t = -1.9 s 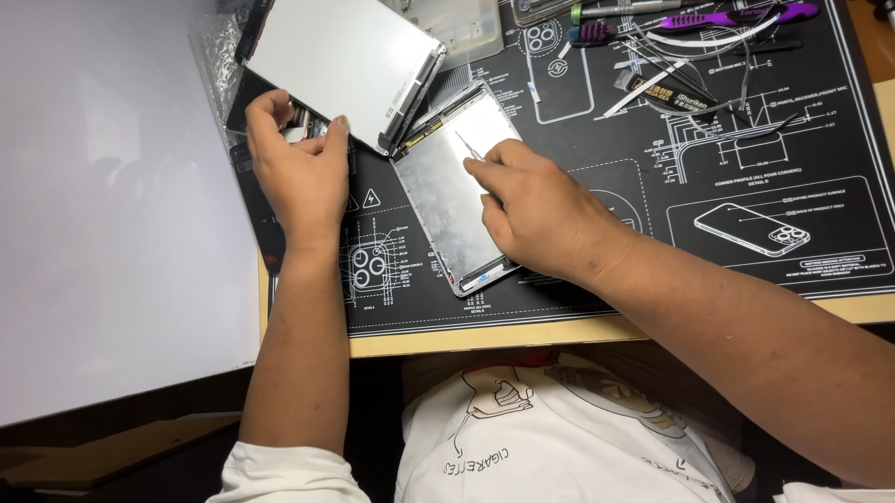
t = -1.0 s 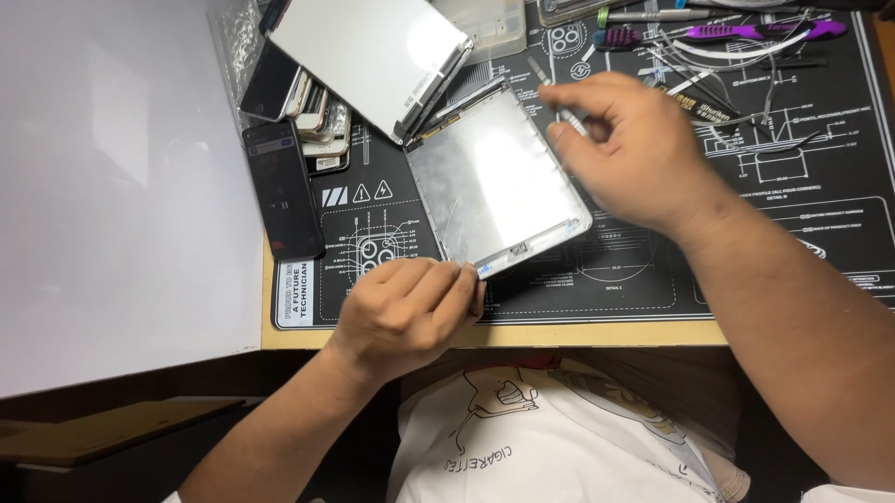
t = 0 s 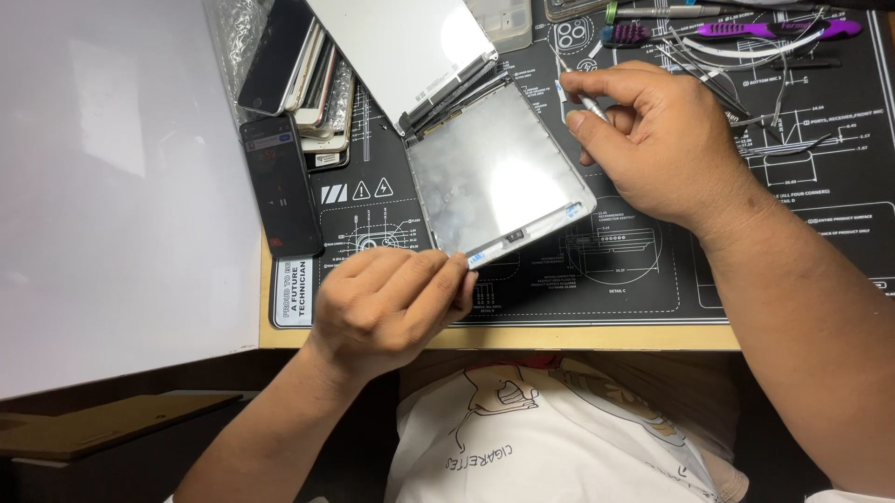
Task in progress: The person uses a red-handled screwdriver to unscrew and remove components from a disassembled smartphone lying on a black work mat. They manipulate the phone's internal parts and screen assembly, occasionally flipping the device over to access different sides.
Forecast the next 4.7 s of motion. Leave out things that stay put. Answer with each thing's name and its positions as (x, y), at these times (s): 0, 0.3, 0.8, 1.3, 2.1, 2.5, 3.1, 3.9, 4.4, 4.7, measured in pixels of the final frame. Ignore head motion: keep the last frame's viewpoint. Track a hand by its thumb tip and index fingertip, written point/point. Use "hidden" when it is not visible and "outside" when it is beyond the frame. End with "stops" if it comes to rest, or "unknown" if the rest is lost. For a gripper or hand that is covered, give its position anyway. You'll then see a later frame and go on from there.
opened tablet with attached screen assembly: (498, 175) (499, 182) (486, 185) (497, 184) (486, 181) (484, 182) (501, 176) (501, 194) (504, 180) (504, 179)
silver screwdriver with red cap: (590, 105) (586, 108) (577, 109) (556, 133) (606, 143) (611, 127) (677, 57) (649, 66) (657, 62) (672, 49)
left hand: (472, 272)/(460, 263) (485, 275)/(471, 289) (357, 102)/(329, 86) (391, 94)/(328, 56) (391, 109)/(368, 78) (375, 108)/(337, 75) (406, 162)/(407, 145) (396, 188)/(428, 167) (398, 183)/(431, 118) (441, 170)/(426, 105)
right hand: (575, 116)/(560, 85) (572, 123)/(559, 88) (571, 123)/(559, 98) (552, 149)/(540, 122) (635, 115)/(584, 113) (612, 112)/(580, 96) (654, 75)/(633, 44) (628, 83)/(606, 65) (636, 78)/(613, 65) (653, 59)/(633, 49)

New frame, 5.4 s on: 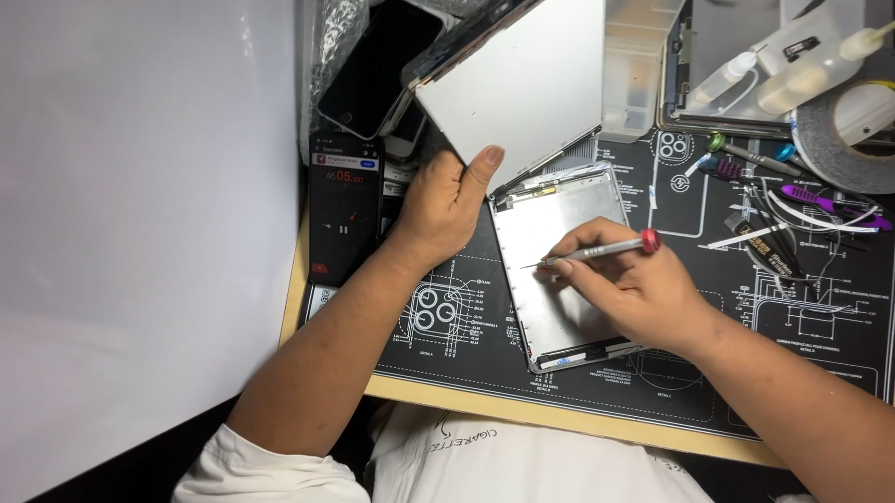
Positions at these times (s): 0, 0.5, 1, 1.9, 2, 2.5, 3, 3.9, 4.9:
opened tablet with attached screen assembly: (562, 258) (558, 260) (559, 261) (565, 267) (567, 267) (568, 269) (567, 269) (568, 268) (578, 272)
silver screwdriver with red cap: (594, 251) (561, 260) (544, 276) (556, 240) (559, 243) (560, 248) (547, 252) (537, 252) (569, 247)
left hand: (490, 147)/(471, 198) (489, 148)/(474, 192) (489, 151)/(484, 183) (486, 152)/(486, 177) (485, 149)/(485, 174) (493, 147)/(486, 179) (489, 151)/(487, 174) (489, 150)/(485, 181) (497, 138)/(479, 194)
right hand: (557, 265)/(553, 251) (529, 269)/(528, 266) (528, 290)/(525, 277) (523, 259)/(522, 258) (522, 261)/(524, 261) (527, 263)/(526, 262) (526, 268)/(526, 262) (519, 274)/(520, 263) (541, 261)/(539, 259)

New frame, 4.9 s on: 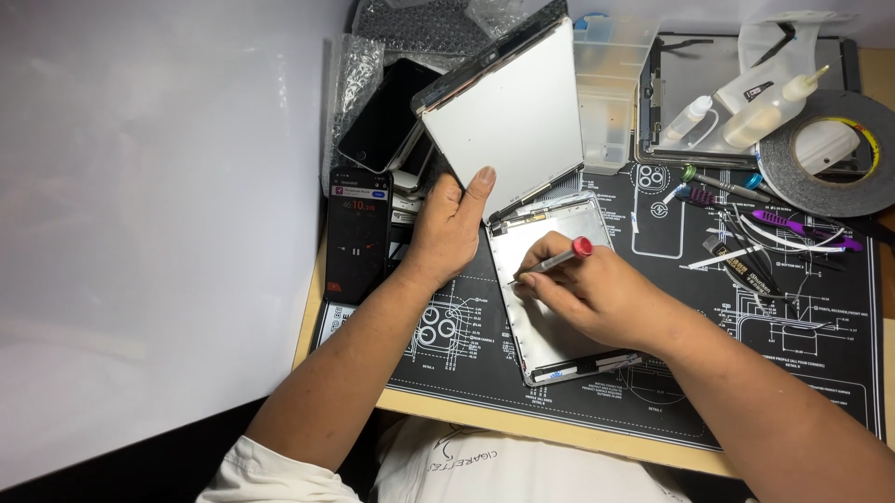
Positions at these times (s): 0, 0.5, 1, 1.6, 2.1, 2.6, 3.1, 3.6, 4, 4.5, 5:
silver screwdriver with red cap: (551, 263) (701, 261) (678, 262) (637, 300) (645, 248) (667, 171) (671, 120) (664, 102) (671, 95) (671, 94) (702, 80)
left hand: (486, 171)/(473, 219) (494, 171)/(462, 202) (494, 163)/(469, 141) (496, 179)/(468, 146) (459, 196)/(440, 173) (461, 200)/(431, 167) (473, 211)/(458, 191) (473, 202)/(460, 184) (473, 201)/(459, 183) (470, 204)/(459, 181) (473, 202)/(457, 174)
right hand: (526, 275)/(525, 274) (677, 268)/(655, 284) (664, 267)/(646, 296) (639, 312)/(654, 313) (642, 256)/(648, 257) (659, 178)/(642, 183) (653, 135)/(643, 122) (633, 135)/(640, 110) (636, 121)/(643, 105) (645, 106)/(642, 101) (671, 94)/(667, 92)

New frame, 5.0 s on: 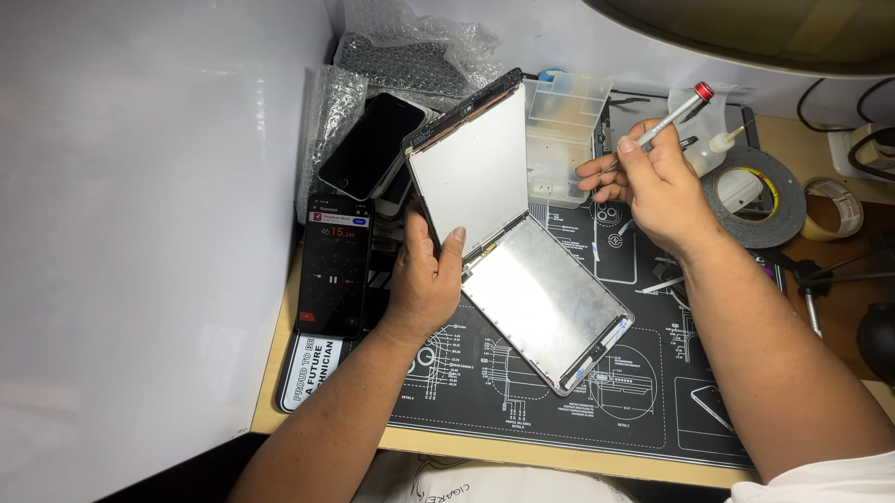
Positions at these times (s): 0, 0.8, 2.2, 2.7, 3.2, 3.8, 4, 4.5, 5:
opened tablet with attached screen assembly: (545, 302) (546, 300) (550, 299) (567, 310) (576, 304) stops
silver screwdriver with red cap: (654, 131) (631, 260) (745, 241) stops
left hand: (460, 230)/(445, 202) (459, 226)/(457, 202) (455, 244)/(449, 226) (445, 292)/(407, 240) (424, 302)/(409, 261) (419, 272)/(383, 220) (419, 275)/(376, 218) (406, 254)/(353, 194) (389, 245)/(335, 195)
right hand: (630, 141)/(625, 139) (650, 284)/(639, 252) (544, 372)/(579, 276) (573, 384)/(582, 278) (585, 373)/(582, 262) (570, 383)/(572, 268) (575, 379)/(576, 267) (584, 300)/(615, 212) (610, 307)/(615, 249)

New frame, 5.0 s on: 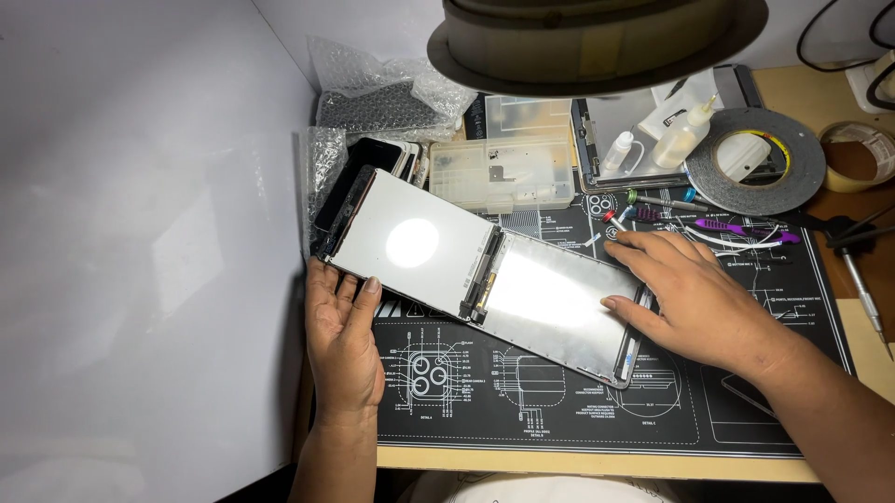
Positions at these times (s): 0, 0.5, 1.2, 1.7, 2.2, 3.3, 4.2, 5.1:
silver screwdriver with red cap: (620, 228) hidden hidden hidden hidden hidden (612, 233) (560, 153)
small metal bracket: (499, 173) (499, 173) (510, 165) (535, 161) (541, 158) stops
left hand: (370, 284)/(322, 245) (381, 272)/(353, 245) (377, 272)/(347, 243) (378, 271)/(348, 242) (376, 273)/(346, 245) (364, 267)/(308, 229) (538, 379)/(523, 332) (524, 372)/(512, 333)
right hand: (609, 305)/(607, 245) (580, 225)/(551, 205) (547, 185)/(524, 179) (589, 167)/(557, 159) (584, 181)/(556, 171) (582, 389)/(575, 276) (633, 244)/(650, 248) (580, 172)/(580, 168)

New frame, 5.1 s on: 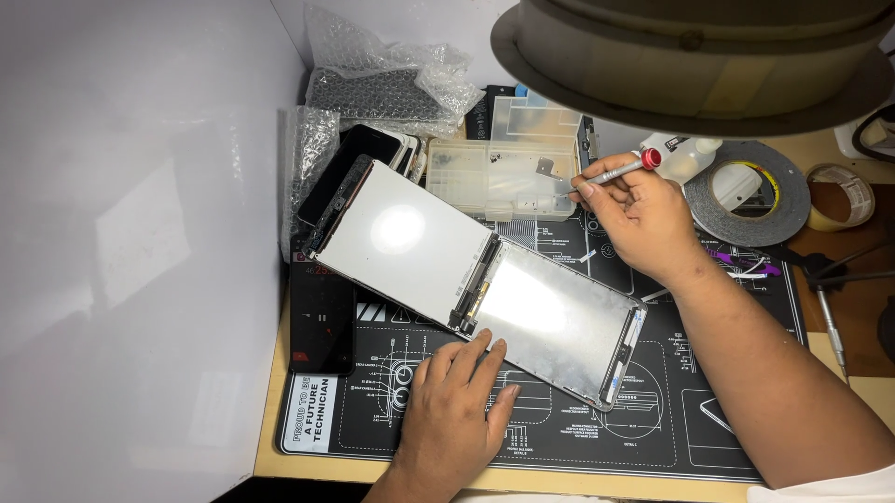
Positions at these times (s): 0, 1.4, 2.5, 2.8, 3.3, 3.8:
silver screwdriver with red cap: (608, 176) (610, 310) (551, 379) (549, 370) (555, 379) hidden
left hand: (515, 387)/(504, 346) (516, 394)/(506, 346) (516, 388)/(521, 350) stops
right hand: (588, 186)/(587, 182) (594, 328)/(577, 318) (551, 387)/(538, 371) (552, 379)/(554, 362) (556, 398)/(543, 385) (543, 402)/(550, 362)

